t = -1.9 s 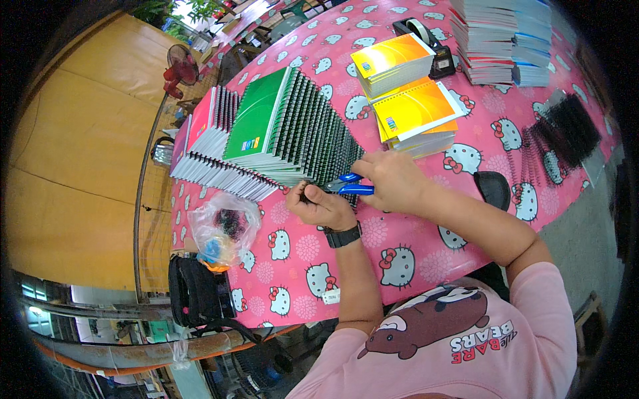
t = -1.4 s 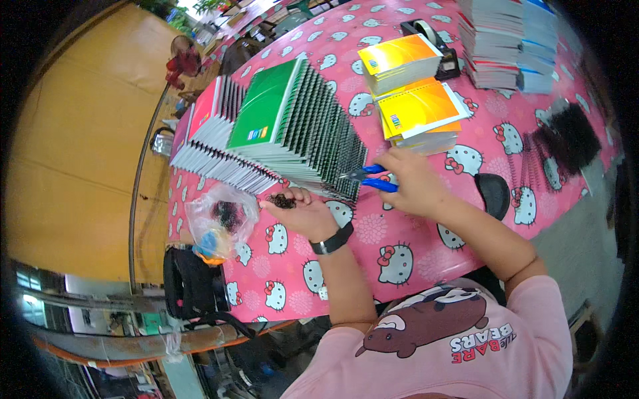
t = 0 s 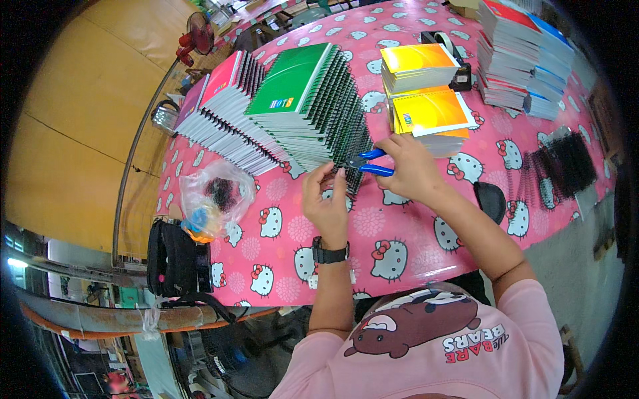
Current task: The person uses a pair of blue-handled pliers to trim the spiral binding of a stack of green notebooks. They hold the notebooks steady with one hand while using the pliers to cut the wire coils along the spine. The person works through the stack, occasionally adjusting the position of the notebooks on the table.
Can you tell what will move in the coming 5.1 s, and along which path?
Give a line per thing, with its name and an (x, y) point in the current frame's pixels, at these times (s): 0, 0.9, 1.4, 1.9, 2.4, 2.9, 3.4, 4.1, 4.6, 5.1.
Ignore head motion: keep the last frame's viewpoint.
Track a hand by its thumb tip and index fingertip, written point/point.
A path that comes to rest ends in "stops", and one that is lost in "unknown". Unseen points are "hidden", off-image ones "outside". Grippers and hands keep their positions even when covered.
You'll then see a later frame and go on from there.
blue-handled pliers: (368, 163) (374, 165) (378, 165) (367, 172) (365, 175) (368, 177) (447, 183) (564, 297) (559, 319) (551, 339)
left hand: (341, 173)/(329, 165) (338, 178)/(326, 172) (291, 187)/(289, 182) (343, 177)/(331, 172) (336, 178)/(330, 175) (340, 181)/(332, 177) (205, 189)/(200, 192) (372, 198)/(354, 183) (440, 231)/(432, 208) (518, 281)/(515, 271)
right hand: (382, 172)/(381, 148) (380, 178)/(385, 155) (387, 180)/(390, 158) (382, 181)/(383, 162) (378, 183)/(381, 167) (380, 185)/(383, 168) (444, 198)/(449, 182) (557, 290)/(563, 286) (557, 313)/(560, 311) (549, 334)/(551, 330)

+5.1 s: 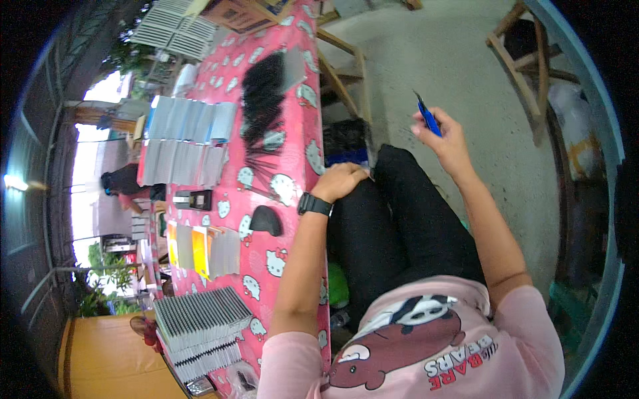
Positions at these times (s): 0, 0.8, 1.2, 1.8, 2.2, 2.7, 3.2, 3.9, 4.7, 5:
blue-handled pliers: (427, 117) (428, 139) (436, 146) (469, 205) (482, 231) (504, 240) (504, 231) (503, 227) (512, 246) (512, 247)
left hand: (363, 171)/(361, 170) (343, 177)/(336, 177) (351, 174)/(338, 175) (345, 199)/(339, 193) (363, 181)/(351, 167) (370, 167)/(356, 159) (375, 157)/(358, 151) (394, 170)/(397, 167) (400, 190)/(398, 183) (396, 206)/(416, 186)
right hand: (413, 127)/(415, 119) (415, 149)/(418, 143) (423, 152)/(428, 147) (465, 212)/(470, 210) (477, 241)/(484, 237) (498, 251)/(506, 246) (499, 243)/(508, 235) (499, 240)/(507, 231) (506, 256)/(511, 256) (505, 258)/(514, 253)

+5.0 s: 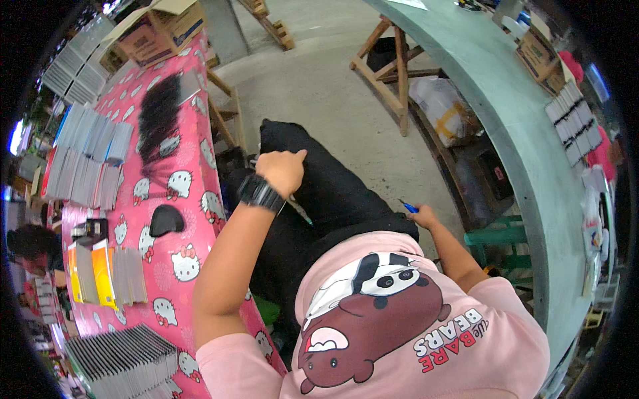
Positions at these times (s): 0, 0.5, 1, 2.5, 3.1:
blue-handled pliers: (409, 207) (405, 209) (397, 200) (399, 205) (395, 211)
left hand: (289, 172)/(302, 154) (286, 162)/(292, 157) (246, 168)/(233, 165) (256, 170)/(246, 170) (245, 174)/(239, 181)
right hand: (407, 218)/(413, 213) (402, 222)/(408, 218) (396, 211)/(402, 208) (396, 216)/(403, 213) (392, 219)/(399, 218)

